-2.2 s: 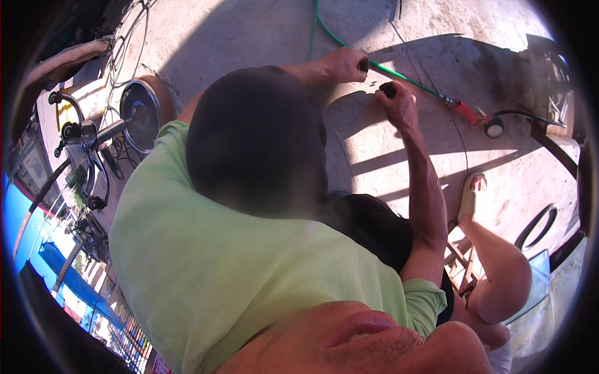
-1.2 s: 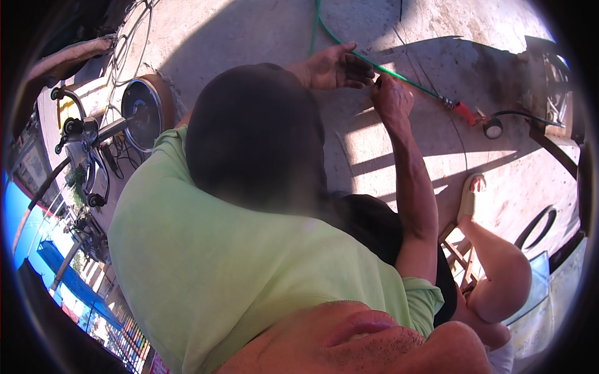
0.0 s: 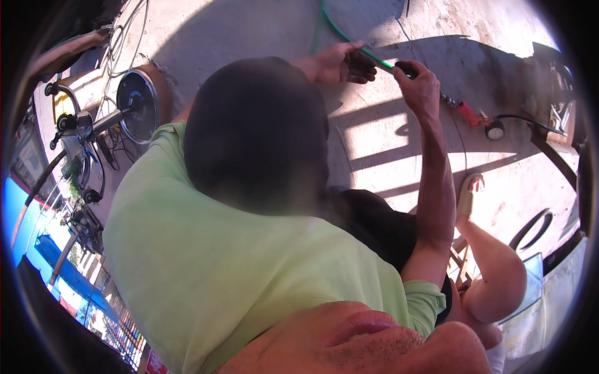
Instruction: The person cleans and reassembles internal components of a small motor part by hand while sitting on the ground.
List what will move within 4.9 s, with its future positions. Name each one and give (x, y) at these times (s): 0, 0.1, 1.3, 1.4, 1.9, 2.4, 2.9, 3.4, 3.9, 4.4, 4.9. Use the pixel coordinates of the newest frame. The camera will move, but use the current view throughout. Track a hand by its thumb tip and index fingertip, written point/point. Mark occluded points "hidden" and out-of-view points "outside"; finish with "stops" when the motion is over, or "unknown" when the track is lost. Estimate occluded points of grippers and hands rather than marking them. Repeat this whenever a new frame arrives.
black caster wheel: (406, 69) (426, 84) (449, 68) (446, 90) (467, 224) hidden hidden hidden hidden hidden hidden
left hand: (360, 42)/(374, 63) (358, 43)/(371, 63) (352, 13)/(369, 31) (363, 21)/(372, 41) outside/(303, 36) unknown
right hand: (396, 68)/(400, 64) (416, 85)/(418, 82) (452, 66)/(438, 49) (449, 82)/(437, 74) (463, 229)/(423, 190) unknown

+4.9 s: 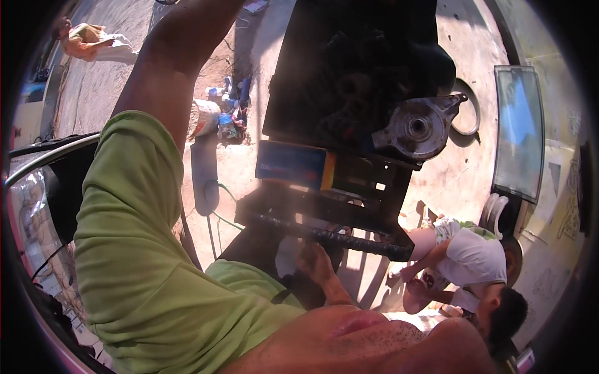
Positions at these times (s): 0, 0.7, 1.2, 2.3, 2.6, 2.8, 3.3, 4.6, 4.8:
black caster wheel: hidden (313, 256) (309, 255) hidden hidden (333, 261) (344, 278) (281, 347) (286, 353)
dark open grease jar: hidden hidden hidden hidden (256, 45) (184, 167) (238, 318) (297, 373) (306, 373)
right hand: (317, 241)/(304, 251) (318, 245)/(306, 255) (314, 243)/(304, 253) (315, 245)/(302, 254) (314, 253)/(309, 262) (327, 263)/(326, 270) (339, 274)/(344, 283) (276, 347)/(288, 347) (279, 354)/(292, 352)

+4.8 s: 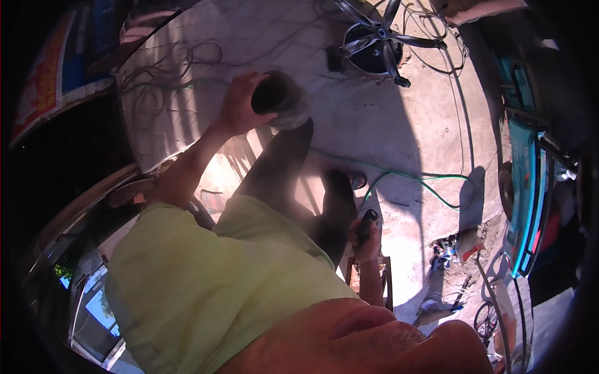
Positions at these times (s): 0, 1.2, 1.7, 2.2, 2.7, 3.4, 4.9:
black caster wheel: (365, 225) outside outside outside outside outside outside
dark open grease jar: (280, 99) outside outside outside outside stops
left hand: (269, 111)/(266, 74) outside outside outside outside outside outside
right hand: (375, 220)/(355, 222) outside outside outside outside outside outside

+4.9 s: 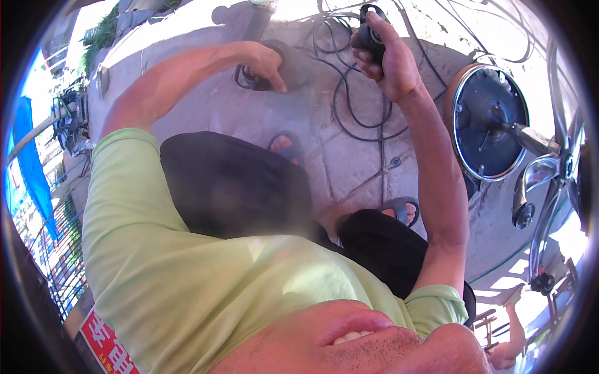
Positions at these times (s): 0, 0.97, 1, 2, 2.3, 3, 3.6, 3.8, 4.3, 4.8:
black caster wheel: (372, 34) (373, 37) (380, 37) (465, 194) (473, 201) (404, 190) (430, 219) stops
left hand: (281, 90)/(261, 75) (276, 86)/(264, 71) (275, 84)/(266, 67) (478, 223)/(499, 155) (526, 198)/(523, 160) (488, 209)/(529, 185) (487, 192)/(526, 189) (485, 193)/(525, 189) (481, 184)/(524, 185) (476, 190)/(521, 207)
right hand: (373, 17)/(356, 42) (381, 12)/(357, 38) (383, 14)/(359, 39) (457, 185)/(446, 192) (462, 192)/(450, 192) (396, 194)/(411, 199) (476, 191)/(475, 191) (518, 208)/(531, 188) (506, 211)/(531, 180) (503, 210)/(531, 183)

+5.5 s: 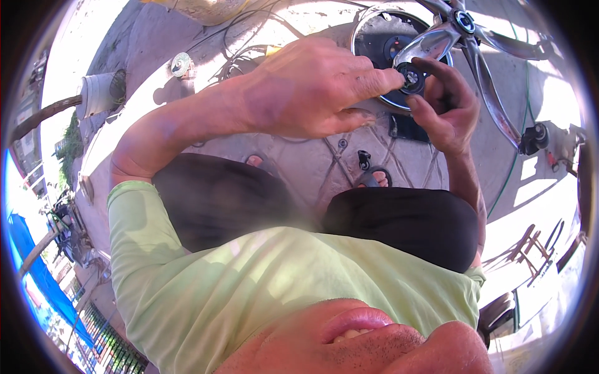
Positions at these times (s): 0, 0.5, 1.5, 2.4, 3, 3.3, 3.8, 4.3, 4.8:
left hand: (358, 116)/(399, 83) (366, 123)/(404, 79) (352, 104)/(382, 73) (346, 95)/(372, 70) (355, 111)/(385, 67) (368, 120)/(394, 74) (376, 95)/(394, 45) (380, 86)/(397, 48) (378, 86)/(390, 62)
right hand: (408, 98)/(415, 60) (402, 95)/(418, 61) (404, 87)/(409, 54) (401, 82)/(402, 41) (397, 83)/(400, 45) (396, 82)/(399, 45) (391, 77)/(395, 48) (389, 74)/(392, 46) (382, 75)/(390, 47)

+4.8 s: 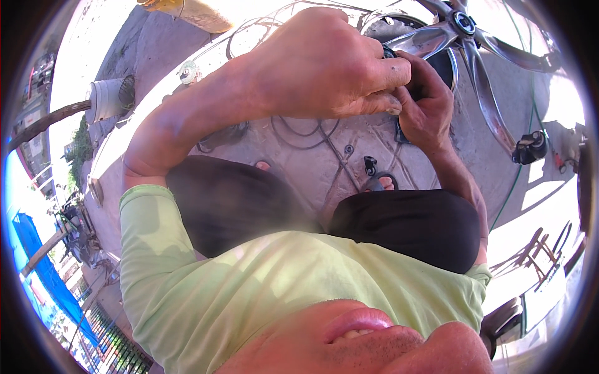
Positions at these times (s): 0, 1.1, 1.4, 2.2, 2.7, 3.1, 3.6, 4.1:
left hand: (377, 95)/(388, 70) (352, 90)/(378, 64) (374, 81)/(378, 69) (344, 99)/(381, 62) (357, 106)/(368, 73) (366, 49)/(373, 61) (356, 86)/(368, 50) (350, 75)/(378, 46)

